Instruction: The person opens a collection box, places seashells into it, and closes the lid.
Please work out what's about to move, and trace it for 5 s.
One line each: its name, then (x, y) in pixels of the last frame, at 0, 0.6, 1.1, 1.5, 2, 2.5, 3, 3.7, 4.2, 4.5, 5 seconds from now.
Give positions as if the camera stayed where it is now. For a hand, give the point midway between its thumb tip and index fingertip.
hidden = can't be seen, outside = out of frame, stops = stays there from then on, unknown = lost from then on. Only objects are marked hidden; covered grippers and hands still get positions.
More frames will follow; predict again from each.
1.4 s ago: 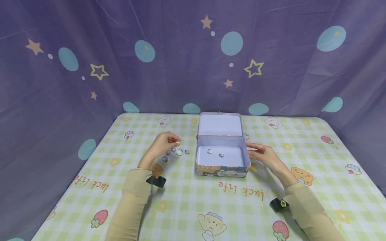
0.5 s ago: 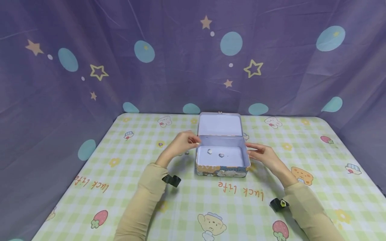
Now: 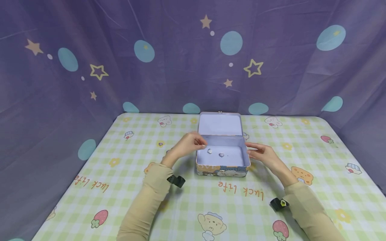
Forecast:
left hand: (201, 146) (205, 148) (205, 147) (197, 144) (187, 141) (175, 139) (163, 139) (158, 141) stops

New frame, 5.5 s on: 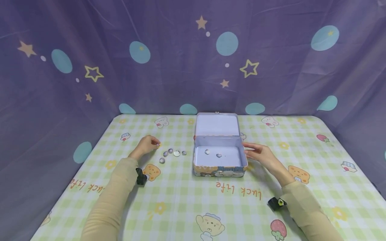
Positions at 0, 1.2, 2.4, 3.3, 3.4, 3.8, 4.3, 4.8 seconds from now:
small pale seashell: (159, 145) (167, 141) (190, 143) (204, 148) (206, 148) (209, 149) (202, 158) (202, 158)
left hand: (155, 144) (163, 140) (187, 142) (201, 147) (202, 148) (207, 149) (207, 150) (196, 148)

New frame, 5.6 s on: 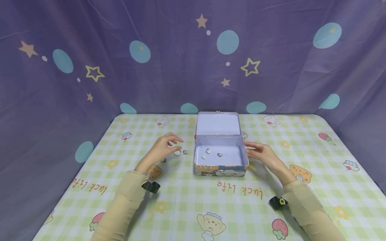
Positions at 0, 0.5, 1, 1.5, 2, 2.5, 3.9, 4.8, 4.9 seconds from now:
gray and cream seashell: (163, 160) (163, 160) (163, 160) (163, 160) (163, 160) (163, 160) (166, 156) (184, 147) (186, 146)
left hand: (178, 145) (168, 148) (164, 155) (161, 158) (162, 161) (161, 161) (165, 156) (181, 146) (184, 146)

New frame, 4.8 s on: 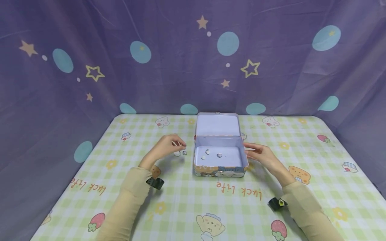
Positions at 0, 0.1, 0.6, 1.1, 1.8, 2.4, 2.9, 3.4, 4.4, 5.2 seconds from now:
gray and cream seashell: (183, 147) (186, 147) (197, 146) (206, 147) (214, 149) (221, 160) stops
left hand: (181, 147) (183, 146) (195, 146) (204, 148) (211, 149) (210, 149) (204, 147) (192, 145) (175, 147) (165, 151)

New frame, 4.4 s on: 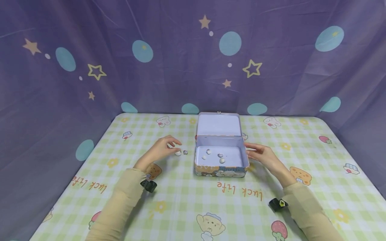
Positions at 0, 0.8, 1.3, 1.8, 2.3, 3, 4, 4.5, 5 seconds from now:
purple-gray seashell: (167, 152) (167, 152) (167, 152) (167, 152) (167, 152) (167, 152) (172, 148) (178, 144) (188, 140)
left hand: (176, 147) (166, 151) (164, 152) (164, 152) (165, 152) (164, 152) (168, 149) (176, 143) (186, 140)

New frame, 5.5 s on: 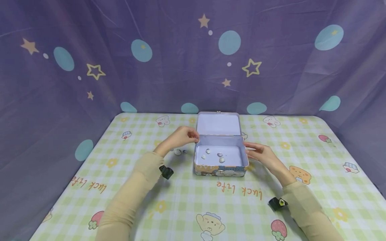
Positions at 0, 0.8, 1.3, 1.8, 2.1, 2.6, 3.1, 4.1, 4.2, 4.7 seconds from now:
purple-gray seashell: (197, 139) (209, 146) (212, 149) (212, 158) stops
left hand: (195, 140) (207, 147) (209, 150) (208, 149) (205, 144) (194, 142) (186, 143) (171, 146) stops

